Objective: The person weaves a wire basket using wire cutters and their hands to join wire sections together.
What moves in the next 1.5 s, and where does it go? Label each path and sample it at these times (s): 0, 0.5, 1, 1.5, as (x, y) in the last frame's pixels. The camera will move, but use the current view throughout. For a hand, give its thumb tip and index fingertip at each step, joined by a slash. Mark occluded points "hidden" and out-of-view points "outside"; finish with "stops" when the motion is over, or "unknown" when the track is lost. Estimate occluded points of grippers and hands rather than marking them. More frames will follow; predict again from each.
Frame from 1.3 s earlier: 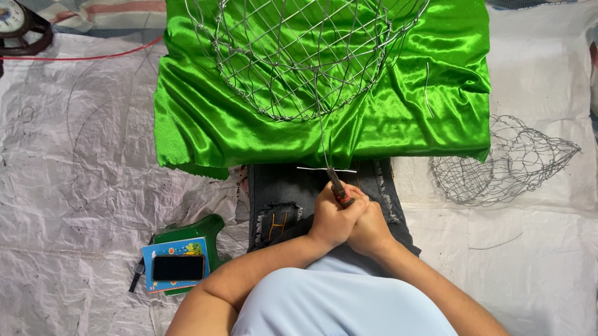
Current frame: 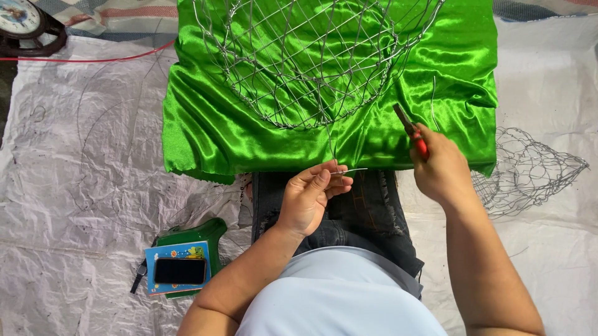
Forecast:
red-handled wire cutters: (414, 135) (429, 108) (421, 137) (421, 137)
short piece of silver wire: (344, 172) (345, 176) (292, 155) (290, 154)
left hand: (327, 172)/(337, 163) (327, 177)/(332, 164) (291, 160)/(295, 148) (294, 160)/(292, 154)
right hand: (413, 151)/(417, 128) (433, 119)/(441, 115) (395, 107)/(416, 83) (344, 95)/(340, 95)

